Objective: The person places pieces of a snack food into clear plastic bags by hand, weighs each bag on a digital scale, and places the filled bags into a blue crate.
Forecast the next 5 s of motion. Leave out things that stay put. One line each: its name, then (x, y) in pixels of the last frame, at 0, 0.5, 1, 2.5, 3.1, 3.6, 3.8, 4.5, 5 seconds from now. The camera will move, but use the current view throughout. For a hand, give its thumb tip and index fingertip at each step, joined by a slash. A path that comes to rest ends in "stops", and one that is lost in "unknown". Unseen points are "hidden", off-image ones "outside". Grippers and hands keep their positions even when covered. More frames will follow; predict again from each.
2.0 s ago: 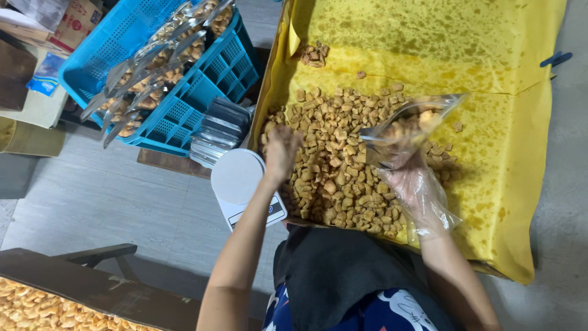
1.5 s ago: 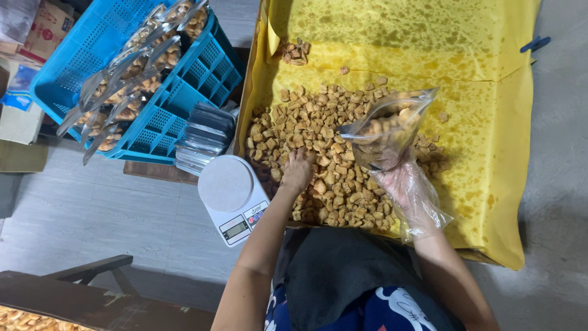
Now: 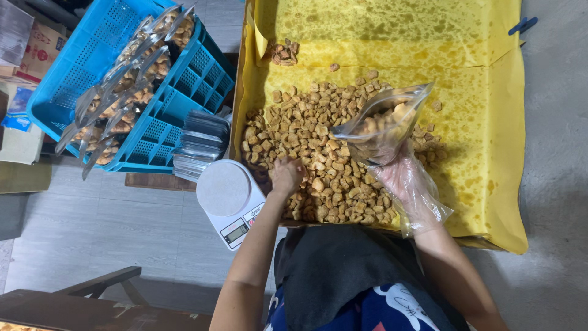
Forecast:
clear silver-backed pouch of snacks: (381, 126) (382, 127) (361, 127) (308, 171) (291, 226) (295, 220) (290, 220) (262, 199) outside
left hand: (305, 169)/(303, 169) (302, 174)/(297, 171) (283, 136)/(285, 124) (292, 141)/(284, 141) (274, 177)/(273, 172) (261, 189)/(255, 186) (249, 196)/(245, 189) (226, 167)/(239, 153) outside
right hand: (408, 135)/(387, 120) (411, 137)/(389, 121) (394, 133)/(373, 118) (412, 185)/(338, 157) (301, 161)/(292, 158) (299, 161)/(292, 157) (296, 164)/(289, 160) (254, 145)/(255, 148) outside

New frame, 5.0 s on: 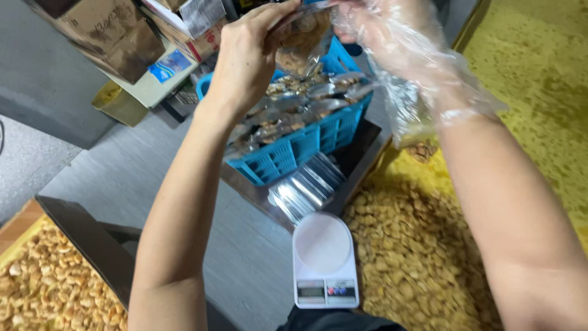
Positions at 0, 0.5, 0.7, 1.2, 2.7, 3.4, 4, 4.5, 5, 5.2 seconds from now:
clear silver-backed pouch of snacks: (303, 39) (279, 80) (284, 92) (275, 88) hidden hidden hidden hidden hidden hidden
clear silver-backed zip pouch: hidden hidden hidden hidden (401, 235) (477, 268) (486, 270) (533, 314) (475, 289) (462, 283)
left hand: (283, 30)/(293, 4) (270, 82)/(276, 66) (277, 94)/(281, 80) (253, 105)/(261, 113) (430, 277)/(422, 272) (457, 288)/(466, 279) (446, 281)/(468, 244) (436, 251)/(421, 222) (413, 242)/(410, 242) (422, 240)/(417, 238)
right hand: (341, 14)/(331, 1) (292, 72)/(288, 66) (296, 86)/(290, 81) (312, 94)/(303, 84) (442, 278)/(434, 269) (478, 289)/(470, 283) (493, 278)/(477, 276) outside outside/(539, 317) (512, 324)/(500, 312)

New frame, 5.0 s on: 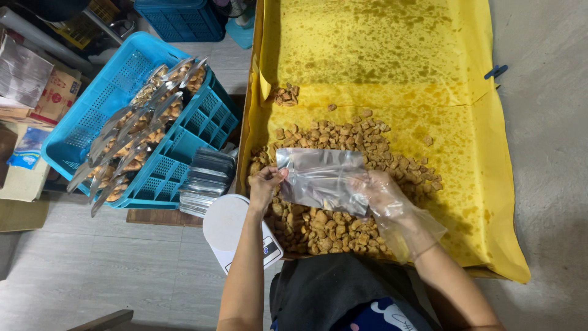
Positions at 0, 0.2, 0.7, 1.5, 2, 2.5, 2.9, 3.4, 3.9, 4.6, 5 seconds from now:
clear silver-backed zip pouch: (322, 178) (321, 180) (328, 174) (316, 171) (260, 158) (272, 164) (287, 164) (341, 163) (353, 159) (338, 160) (309, 165)
handful of golden snack pieces: hidden hidden hidden hidden hidden hidden (338, 188) (380, 145) (367, 142) hidden hidden
left hand: (284, 171)/(284, 173) (289, 166)/(288, 166) (289, 167)/(294, 169) (304, 180)/(309, 172) (249, 173)/(255, 140) (263, 178)/(265, 148) (279, 178)/(280, 147) (337, 176)/(331, 145) (355, 177)/(344, 141) (339, 168)/(328, 138) (302, 177)/(294, 146)
right hand: (355, 190)/(341, 172) (347, 187)/(343, 183) (361, 179)/(357, 178) (315, 175)/(312, 170) (326, 162)/(342, 139) (327, 203)/(326, 174) (343, 203)/(330, 185) (386, 135)/(380, 129) (369, 131)/(365, 123) (400, 144)/(386, 138) (356, 196)/(383, 182)

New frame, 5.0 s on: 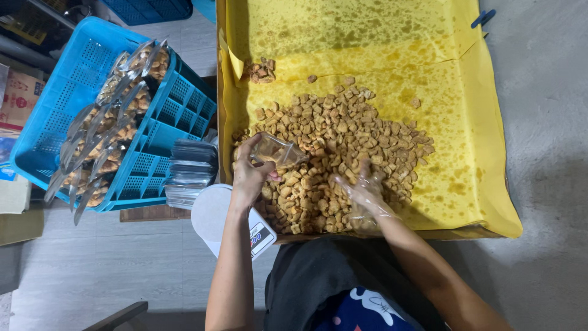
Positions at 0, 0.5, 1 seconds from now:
clear silver-backed zip pouch: (277, 153) (280, 152) (315, 154)
handful of golden snack pieces: hidden (339, 183) (342, 126)
left hand: (271, 167)/(260, 134) (275, 168)/(264, 132) (318, 165)/(307, 130)
right hand: (335, 177)/(364, 158) (337, 198)/(336, 176) (356, 114)/(337, 105)

